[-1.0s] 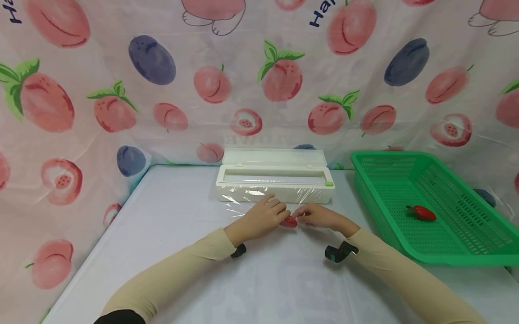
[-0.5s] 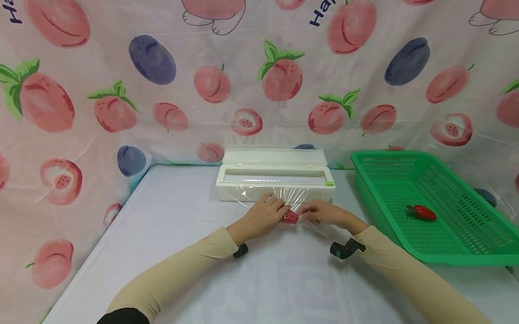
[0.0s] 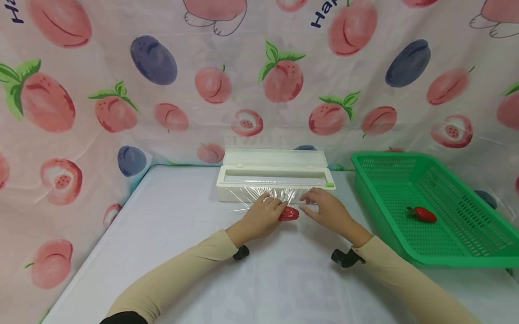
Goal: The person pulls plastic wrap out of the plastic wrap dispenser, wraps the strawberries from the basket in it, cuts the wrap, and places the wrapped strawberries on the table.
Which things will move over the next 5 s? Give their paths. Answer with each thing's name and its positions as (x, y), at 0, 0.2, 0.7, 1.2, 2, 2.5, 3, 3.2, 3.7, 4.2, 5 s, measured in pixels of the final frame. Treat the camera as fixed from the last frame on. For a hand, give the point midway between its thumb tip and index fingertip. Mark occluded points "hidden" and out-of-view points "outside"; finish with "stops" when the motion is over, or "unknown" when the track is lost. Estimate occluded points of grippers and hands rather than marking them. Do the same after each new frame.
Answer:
red strawberry: (288, 214) (288, 213) (287, 212) (287, 213) (287, 209) stops
left hand: (286, 210) (286, 210) (281, 206) (281, 211) (283, 209) (280, 207) (271, 207) (280, 208) stops
right hand: (302, 205) (293, 213) (293, 213) (292, 214) (292, 211) (291, 208) (291, 209) (291, 209) (300, 199) (298, 201) (291, 209)

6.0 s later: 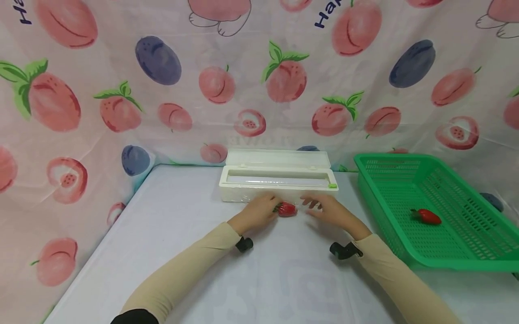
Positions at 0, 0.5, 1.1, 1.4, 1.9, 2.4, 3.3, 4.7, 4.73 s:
green slide cutter: (332, 185) (332, 185) (332, 185) (334, 185) (333, 185) (329, 184) (301, 183) hidden hidden
left hand: (280, 208) (295, 197) (325, 185) (330, 182) (331, 185) (327, 184) (300, 185) (271, 180) (270, 180)
right hand: (305, 205) (324, 186) stops

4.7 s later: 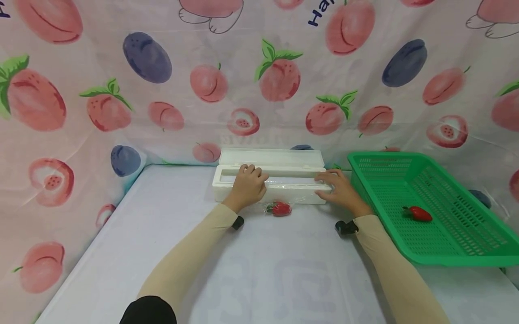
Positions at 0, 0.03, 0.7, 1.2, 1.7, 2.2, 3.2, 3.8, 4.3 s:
red strawberry: (280, 210) (280, 210) (280, 210) (280, 210) (280, 210) (284, 210) (282, 226) (282, 235) (281, 237)
clear plastic wrap sheet: (278, 204) (278, 204) (278, 204) (278, 204) (278, 204) (287, 206) (284, 218) (280, 224) (280, 230)
left hand: (265, 180) (264, 180) (247, 180) (223, 180) (225, 180) (280, 205) (277, 225) (277, 234) (274, 237)
right hand: (316, 186) (316, 186) (316, 186) (317, 186) (317, 186) (317, 186) (305, 203) (289, 236) (289, 238)

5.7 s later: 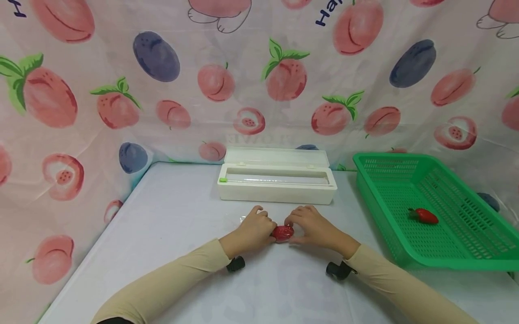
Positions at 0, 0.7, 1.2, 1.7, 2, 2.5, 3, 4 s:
left hand: (275, 236) (279, 236) (278, 233) (279, 230) (278, 230) (277, 231) (276, 230) (281, 227)

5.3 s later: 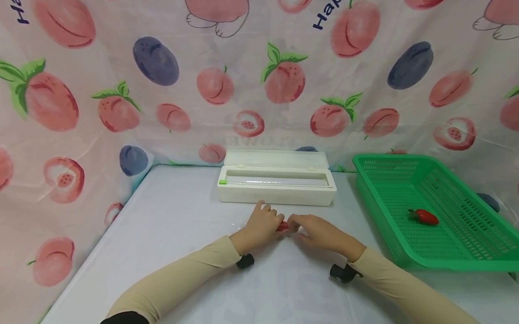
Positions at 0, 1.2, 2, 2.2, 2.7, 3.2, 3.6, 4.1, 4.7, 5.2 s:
red strawberry: (282, 227) (287, 228) (289, 220) (288, 219) (283, 224) (283, 223) (285, 222) (281, 220) (282, 221) (275, 212)
clear plastic wrap sheet: (282, 227) (286, 229) (288, 223) (288, 221) (283, 224) (283, 223) (285, 222) (281, 220) (282, 221) (275, 212)
left hand: (284, 228) (273, 227) (276, 230) (278, 228) (280, 223) (278, 221) (277, 219) (274, 219) (272, 218) (265, 212)
right hand: (293, 232) (293, 231) (296, 225) (294, 225) (290, 227) (287, 226) (287, 225) (295, 220) (289, 221) (283, 213)

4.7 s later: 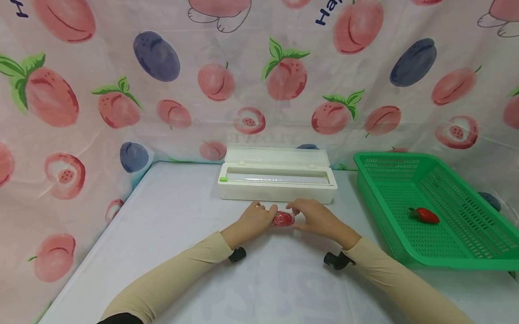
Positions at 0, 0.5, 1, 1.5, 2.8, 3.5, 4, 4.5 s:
red strawberry: (282, 219) (276, 209) (251, 205) (215, 206) (169, 208) stops
clear plastic wrap sheet: (282, 219) (276, 209) (251, 205) (215, 206) (169, 208) stops
left hand: (273, 216) (266, 210) (247, 206) (213, 206) (163, 210) (170, 209) (171, 203) (174, 186)
right hand: (290, 219) (284, 211) (260, 205) (227, 206) (180, 205) (179, 205) (180, 201) (183, 184)

